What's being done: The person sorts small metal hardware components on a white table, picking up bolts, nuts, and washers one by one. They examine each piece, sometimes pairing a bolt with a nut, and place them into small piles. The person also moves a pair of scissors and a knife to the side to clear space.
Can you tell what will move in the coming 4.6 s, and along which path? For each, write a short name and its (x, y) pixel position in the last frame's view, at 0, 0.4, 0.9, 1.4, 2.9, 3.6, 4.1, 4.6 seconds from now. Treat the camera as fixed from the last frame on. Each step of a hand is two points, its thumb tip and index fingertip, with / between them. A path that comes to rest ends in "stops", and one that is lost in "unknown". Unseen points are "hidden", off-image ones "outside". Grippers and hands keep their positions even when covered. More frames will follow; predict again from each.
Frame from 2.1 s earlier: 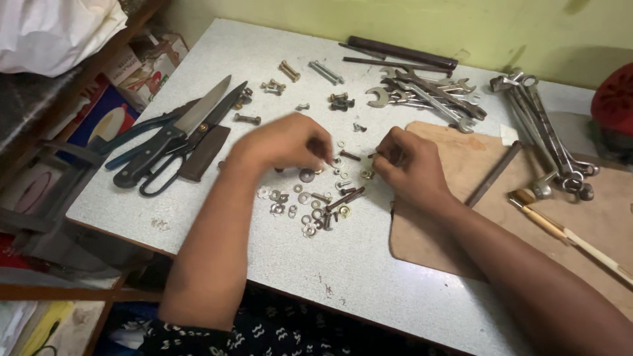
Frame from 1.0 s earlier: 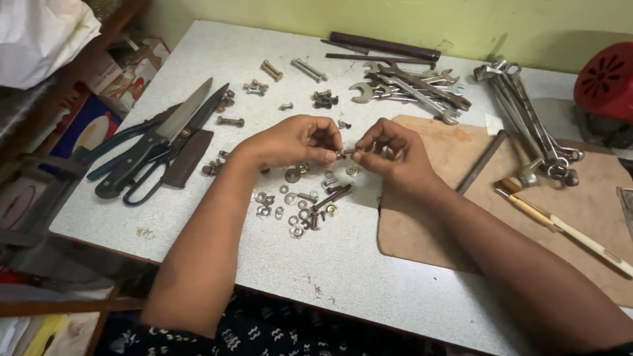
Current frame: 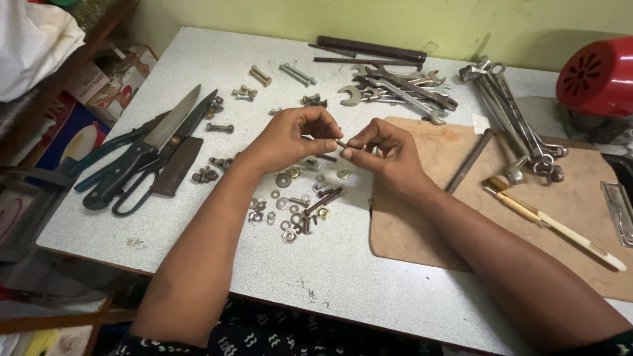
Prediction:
short dark bolt: (342, 144) (336, 154) hidden hidden hidden (355, 169) stops
small silver nut: (336, 140) (326, 144) (313, 149) (314, 149) (329, 136) stops
slim silver bolt: (324, 192) (324, 192) (324, 192) (324, 192) (337, 142) stops
left hand: (335, 148)/(335, 140) (337, 147)/(333, 141) (305, 156)/(309, 144) (308, 155)/(315, 143) (328, 140)/(330, 134) (329, 144)/(329, 128) (333, 146)/(333, 130) (335, 147)/(336, 114)
right hand: (347, 156)/(356, 150) (339, 163)/(348, 156) (353, 191)/(349, 177) (347, 195)/(347, 187) (346, 156)/(353, 150) (346, 152)/(353, 149) stops

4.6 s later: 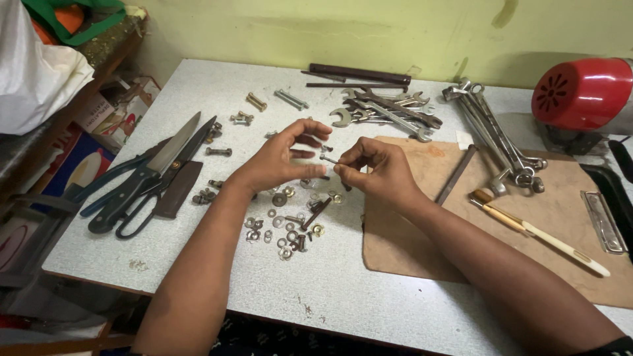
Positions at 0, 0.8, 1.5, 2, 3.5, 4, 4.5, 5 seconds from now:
small silver nut: (322, 156) (328, 150) (338, 154) (327, 144) hidden (328, 144) hidden hidden
slim silver bolt: (329, 160) (333, 155) (340, 155) (335, 145) (337, 150) (333, 146) (333, 152) (279, 126)
left hand: (326, 166)/(326, 136) (326, 157)/(326, 141) (338, 161)/(334, 151) (325, 147)/(325, 139) (332, 143)/(326, 147) (329, 143)/(327, 140) (331, 148)/(324, 145) (273, 127)/(275, 120)
right hand: (337, 170)/(345, 168) (341, 168)/(348, 167) (345, 161)/(344, 153) (348, 157)/(348, 144) (341, 158)/(345, 155) (342, 152)/(342, 158) (337, 155)/(338, 168) (332, 166)/(337, 172)

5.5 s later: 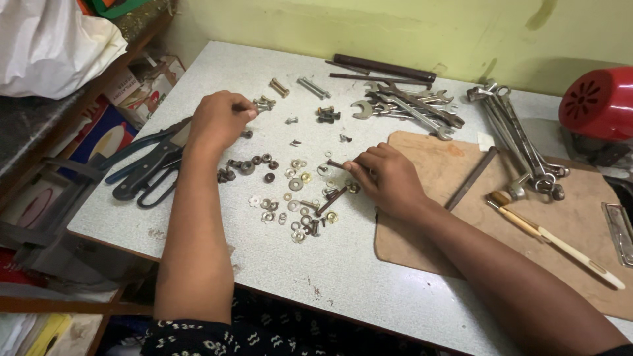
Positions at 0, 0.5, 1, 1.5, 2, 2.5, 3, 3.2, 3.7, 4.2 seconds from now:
slim silver bolt: (249, 110) (265, 111) (265, 120) hidden hidden hidden (260, 110) (260, 110) (260, 110) hidden
brass-toned bolt: (310, 205) (310, 205) (310, 205) (310, 205) (310, 205) (322, 190) (344, 174) (352, 167) (372, 152) (362, 148)
left hand: (254, 114)/(253, 110) (260, 114)/(258, 111) (239, 120)/(259, 111) (235, 136)/(268, 116) (274, 124)/(280, 107) (297, 154)/(301, 139) (285, 165)/(300, 145) (283, 165)/(299, 145) (316, 164)/(317, 154) (302, 125)/(313, 117)
right hand: (346, 168)/(356, 168) (345, 169)/(356, 171) (346, 170)/(358, 172) (344, 171)/(356, 173) (338, 183)/(343, 177) (328, 193)/(327, 187) (385, 149)/(373, 143) (371, 163)/(361, 147) (374, 160)/(364, 149) (379, 164)/(362, 140)

